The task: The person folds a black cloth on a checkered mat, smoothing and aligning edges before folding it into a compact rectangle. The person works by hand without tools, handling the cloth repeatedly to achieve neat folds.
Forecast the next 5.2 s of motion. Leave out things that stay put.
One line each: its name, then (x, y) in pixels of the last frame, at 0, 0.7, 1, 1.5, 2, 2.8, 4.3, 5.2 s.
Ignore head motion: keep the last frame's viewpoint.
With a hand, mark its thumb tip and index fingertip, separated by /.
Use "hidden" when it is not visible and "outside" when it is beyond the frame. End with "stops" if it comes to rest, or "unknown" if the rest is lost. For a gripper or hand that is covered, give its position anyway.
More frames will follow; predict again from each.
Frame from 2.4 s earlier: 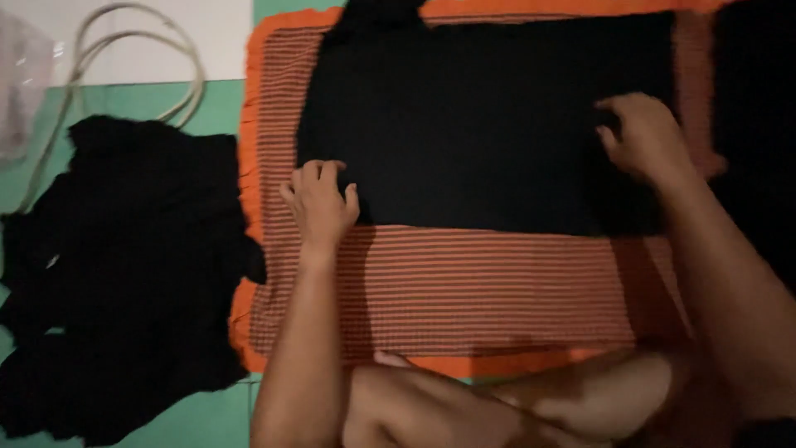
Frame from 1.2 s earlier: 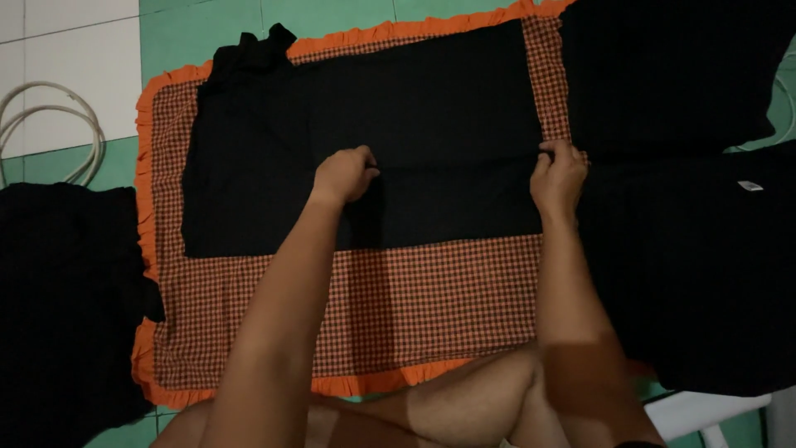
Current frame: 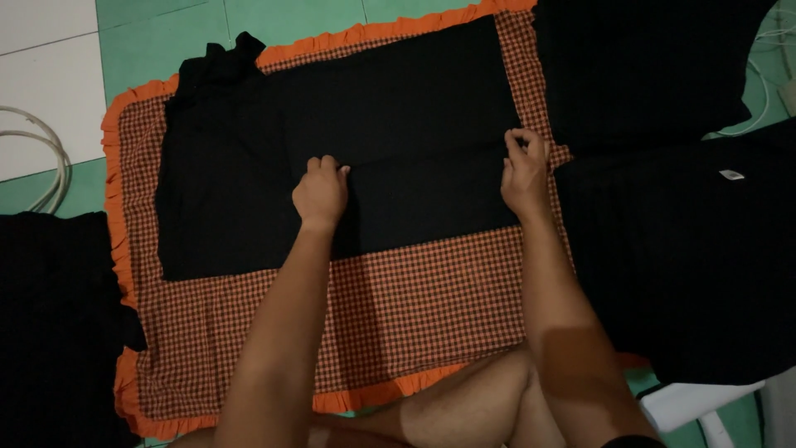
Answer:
black T-shirt: (342, 152) (339, 152) (338, 151) (343, 150) (346, 150) (344, 152) (341, 157) (299, 159)
left hand: (345, 169)/(332, 170) (387, 172)/(381, 155) (382, 166)/(376, 159) (375, 159)/(374, 150) (421, 193)/(400, 159) (281, 181)/(273, 177) (189, 207)/(179, 216) (154, 214)/(156, 206)
right hand: (510, 156)/(506, 132) (515, 161)/(511, 150) (517, 155)/(515, 139) (512, 155)/(510, 132) (471, 171)/(489, 138) (469, 170)/(486, 138) (449, 179)/(472, 143) (400, 168)/(404, 125)

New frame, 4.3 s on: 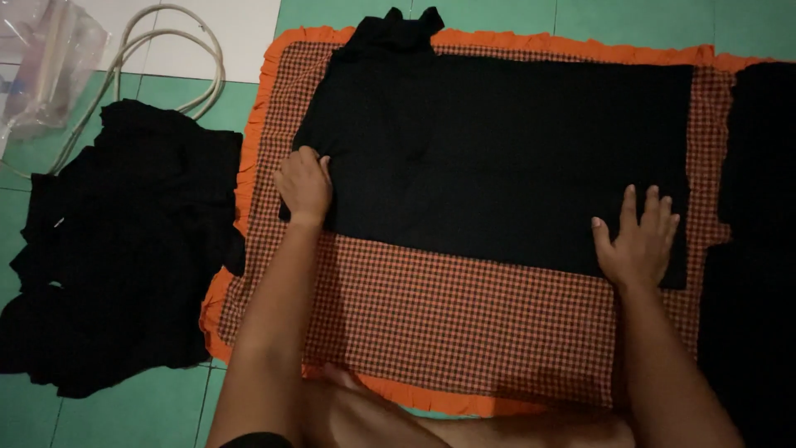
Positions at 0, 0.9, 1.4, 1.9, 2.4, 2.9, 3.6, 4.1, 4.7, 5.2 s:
black T-shirt: (485, 159) (471, 152) (465, 152) (483, 157) (481, 156) (480, 154) (489, 157) (488, 154) (489, 163) (484, 161)
left hand: (324, 158)/(313, 164) (301, 156)/(302, 148) (312, 158)/(304, 152) (313, 156)/(306, 155) (312, 160)/(305, 154) (354, 163)/(332, 126) (338, 146)/(314, 116) (342, 123)/(328, 98) (358, 60)/(369, 52) (353, 75)/(351, 64)
right hand: (598, 219)/(635, 190) (548, 191)/(566, 149) (366, 69)/(350, 46) (370, 46)/(365, 45) (356, 49)/(348, 26) (406, 89)/(424, 72) (425, 85)/(429, 76) (420, 86)/(422, 76) (426, 93)/(415, 93) (420, 108)/(409, 109)

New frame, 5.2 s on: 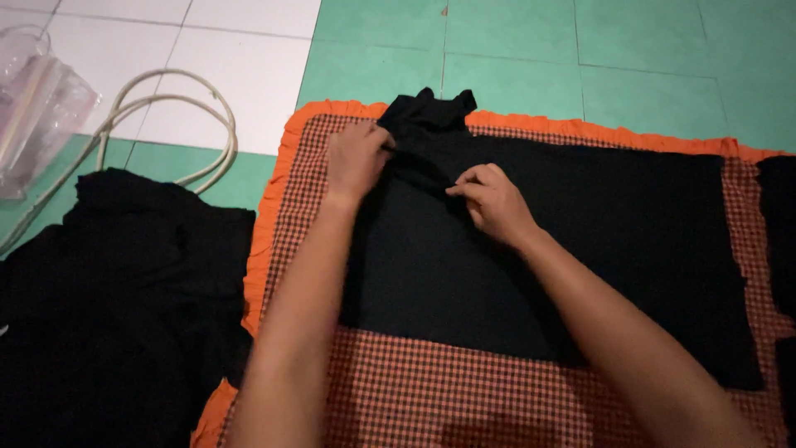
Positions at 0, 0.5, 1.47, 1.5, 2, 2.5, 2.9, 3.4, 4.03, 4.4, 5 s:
black T-shirt: (516, 243) (527, 241) (522, 241) (522, 243) (522, 243) (522, 243) (522, 243) (515, 246) (551, 272) (529, 289) (523, 291)
left hand: (386, 157)/(387, 147) (350, 288)/(348, 290) (343, 313)/(342, 304) (347, 306)/(346, 296) (388, 291)/(365, 227) (444, 208)/(449, 163) (459, 166)/(450, 140) (463, 140)/(469, 130) (454, 182)/(458, 173) (450, 277)/(447, 280) (447, 315)/(448, 315)
right hand: (468, 197)/(455, 198) (449, 309)/(443, 305) (436, 326)/(430, 309) (435, 319)/(430, 299) (415, 318)/(428, 251) (572, 217)/(581, 187) (662, 190)/(661, 158) (695, 176)/(698, 152) (770, 218)/(770, 204) (750, 310)/(751, 300) (731, 349)/(737, 339)

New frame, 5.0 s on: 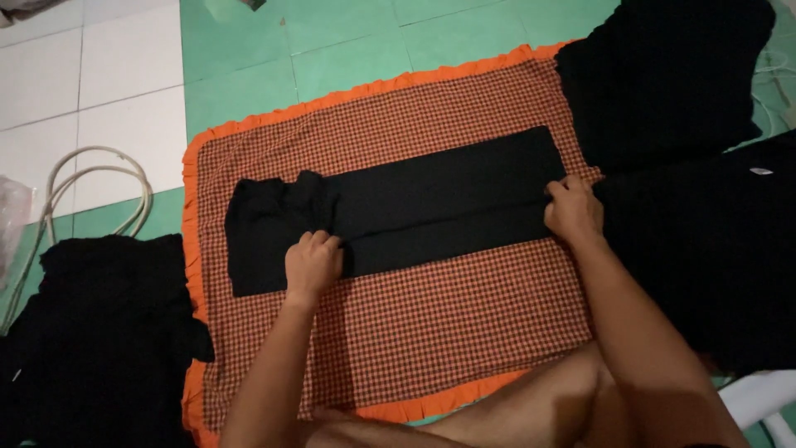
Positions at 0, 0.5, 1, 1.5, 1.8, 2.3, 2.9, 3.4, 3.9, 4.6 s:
black T-shirt: (398, 214) (403, 213) (390, 214) (364, 222) (380, 218) (377, 222) (383, 219) (383, 220) (381, 220) (390, 223)
left hand: (334, 248)/(335, 249) (240, 227)/(237, 213) (256, 228)/(242, 210) (261, 236)/(246, 216) (247, 233)/(239, 216) (200, 236)/(202, 220) (228, 228)/(228, 211) (232, 227)/(227, 209) (225, 226)/(218, 205) (273, 274)/(264, 267)
right hand: (553, 200)/(555, 191) (374, 233)/(370, 216) (300, 186)/(299, 181) (274, 280)/(275, 274) (286, 314)/(289, 308) (279, 346)/(278, 318) (282, 343)/(288, 324) (281, 335)/(287, 332) (282, 324)/(276, 307) (336, 288)/(350, 276)

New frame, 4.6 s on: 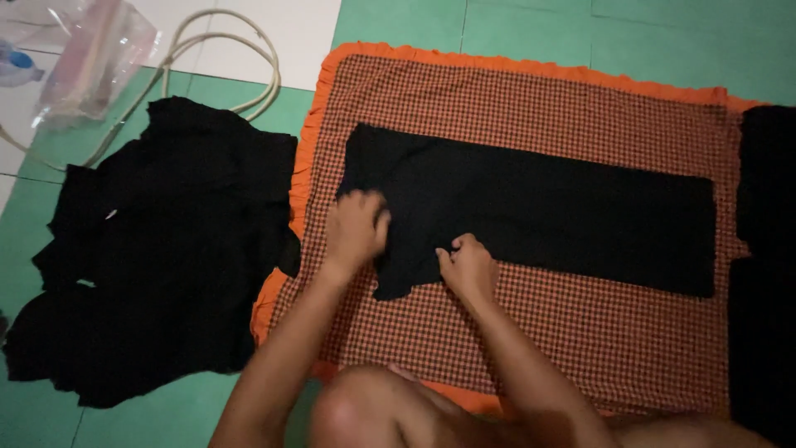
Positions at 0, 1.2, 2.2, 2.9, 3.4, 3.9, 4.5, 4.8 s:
left hand: (389, 216)/(381, 205) (388, 303)/(372, 288) (463, 224)/(462, 199) (483, 215)/(489, 208) (488, 214)/(490, 208) (481, 210)/(482, 206) (498, 215)/(498, 202) (577, 216)/(576, 166)
right hand: (439, 253)/(456, 248) (455, 270)/(468, 261) (561, 247)/(564, 221) (694, 255)/(697, 238) (705, 252)/(705, 243) (710, 250)/(713, 248) (710, 241)/(718, 235) (658, 217)/(691, 175)

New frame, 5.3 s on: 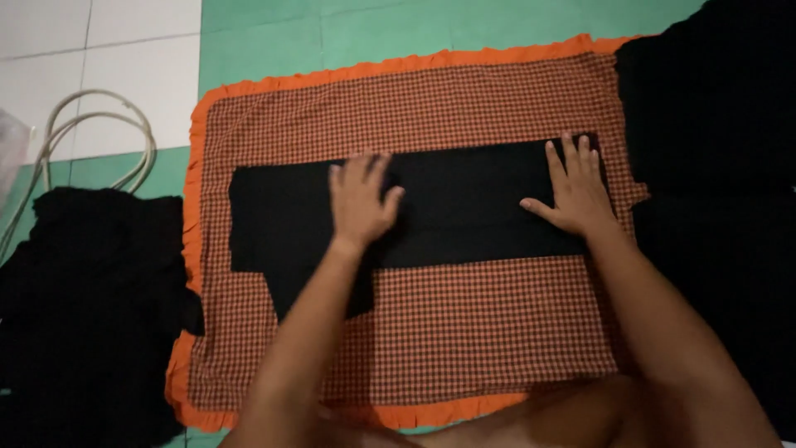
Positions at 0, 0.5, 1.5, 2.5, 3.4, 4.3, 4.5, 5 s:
left hand: (400, 191)/(387, 156) (331, 202)/(303, 166) (257, 191)/(239, 168) (291, 340)/(293, 314) (279, 348)/(283, 331) (296, 269)/(270, 229) (289, 248)/(266, 212) (299, 219)/(282, 182)
right hand: (521, 204)/(549, 146) (519, 211)/(545, 155) (327, 237)/(324, 172) (361, 299)/(357, 288) (353, 315)/(356, 296) (321, 321)/(320, 243) (311, 297)/(318, 231) (375, 213)/(379, 176)

